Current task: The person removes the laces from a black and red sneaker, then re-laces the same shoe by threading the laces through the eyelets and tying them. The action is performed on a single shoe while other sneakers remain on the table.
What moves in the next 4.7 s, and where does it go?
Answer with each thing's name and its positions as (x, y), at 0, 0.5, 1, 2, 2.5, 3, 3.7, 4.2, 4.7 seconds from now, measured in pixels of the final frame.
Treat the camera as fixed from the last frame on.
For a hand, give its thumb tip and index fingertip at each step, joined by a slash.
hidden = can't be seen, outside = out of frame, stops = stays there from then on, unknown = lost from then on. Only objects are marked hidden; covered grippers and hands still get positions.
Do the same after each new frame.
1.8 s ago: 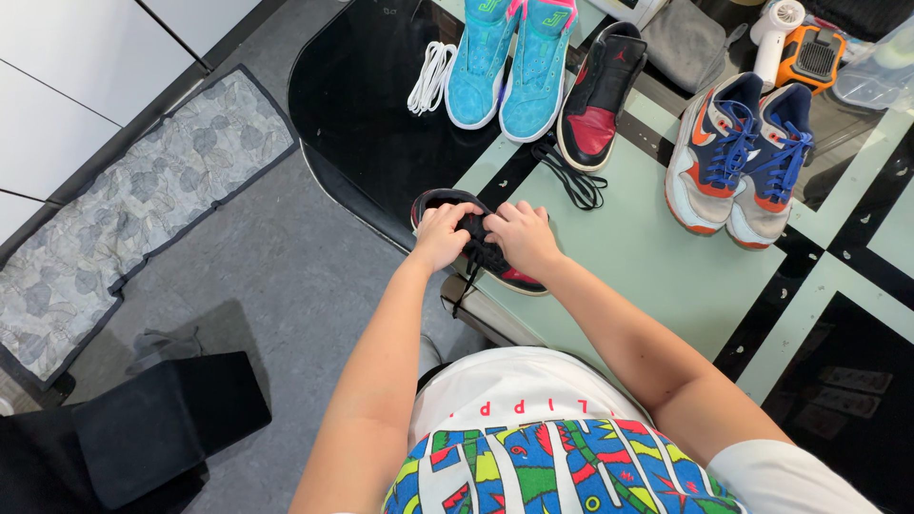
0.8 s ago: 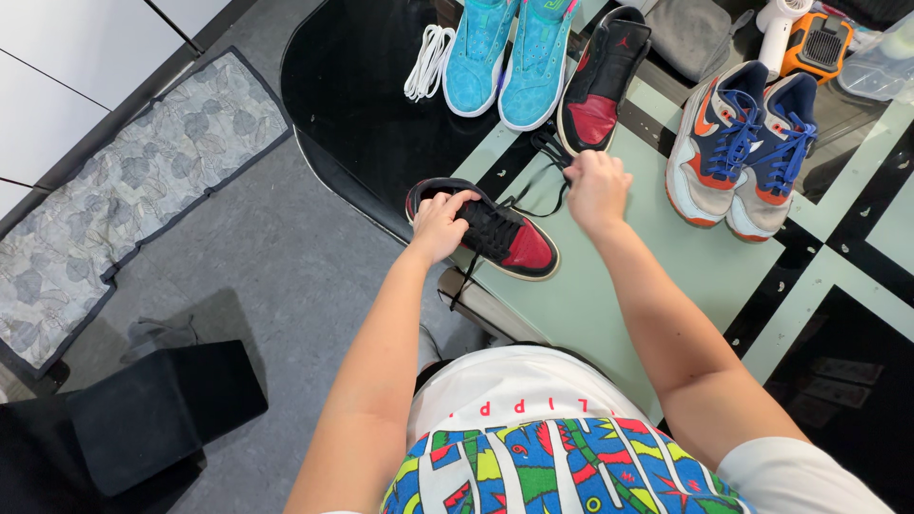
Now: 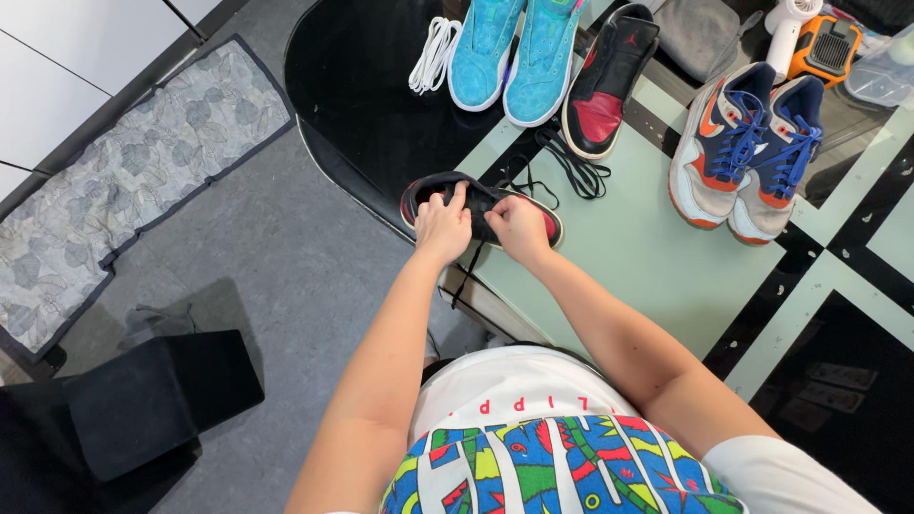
black shoelace: (488, 218) (496, 218) (499, 221) (507, 234) (492, 233) (501, 240) stops
left hand: (468, 212)/(464, 182) (467, 211)/(461, 181) (473, 215)/(464, 183) (468, 209)/(453, 179) (467, 211)/(453, 180) (468, 211)/(454, 182) (481, 219)/(460, 188) (619, 440)/(642, 421) (605, 348)/(614, 337)
right hand: (486, 217)/(496, 216) (508, 229)/(514, 230) (515, 232)/(518, 236) (539, 283)/(547, 282) (483, 214)/(496, 215) (515, 254)/(534, 249) (498, 240)/(502, 242) (507, 230)/(507, 234) (513, 239)/(509, 237)

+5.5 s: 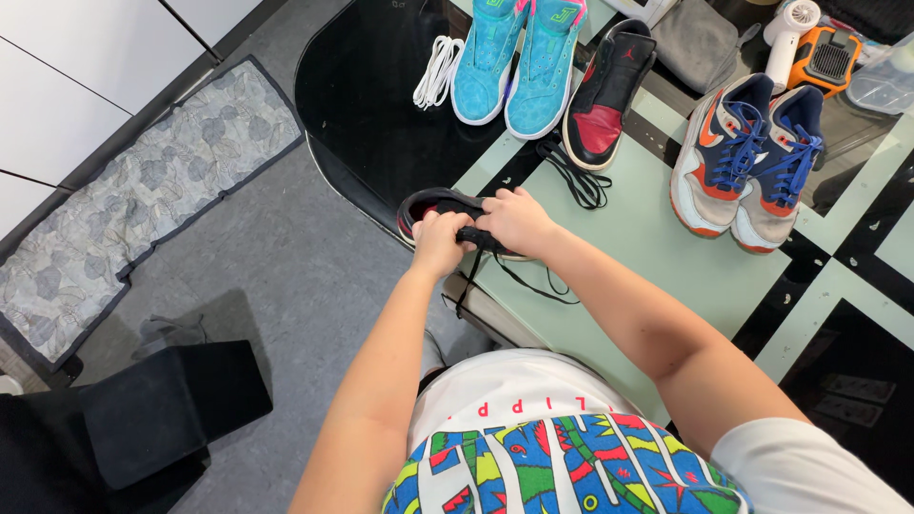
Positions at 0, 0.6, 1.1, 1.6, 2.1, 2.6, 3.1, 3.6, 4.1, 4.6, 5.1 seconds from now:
black shoelace: (490, 244) (495, 235) (494, 245) (495, 245) (498, 237) (496, 245) (502, 225) (495, 246) (502, 227) (499, 241) (497, 238)
right hand: (493, 231)/(486, 233) (512, 211)/(504, 201) (498, 234)/(493, 233) (497, 233)/(488, 232) (529, 198)/(523, 189) (503, 233)/(492, 227) (560, 169)/(555, 160) (494, 235)/(488, 232) (551, 189)/(543, 186) (498, 226)/(500, 226) (504, 218)/(501, 216)

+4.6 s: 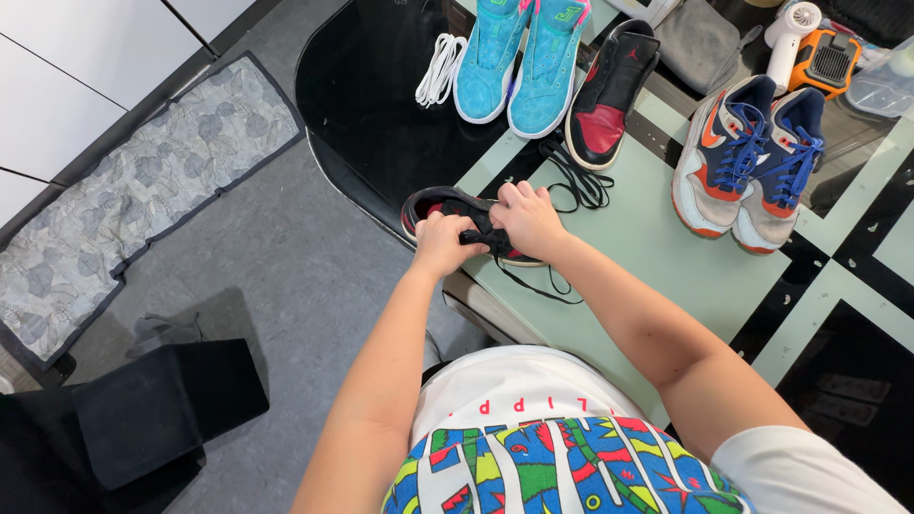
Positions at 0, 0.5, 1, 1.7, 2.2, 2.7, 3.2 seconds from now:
left hand: (486, 252)/(474, 241) (483, 248)/(473, 239) (478, 255)/(477, 233) (479, 250)/(472, 200) stops
right hand: (498, 225)/(500, 225) (504, 217)/(501, 214) (525, 202)/(523, 203) (499, 212)/(510, 209) (505, 203)/(516, 204) (501, 236)/(511, 236) (481, 218)/(500, 215)

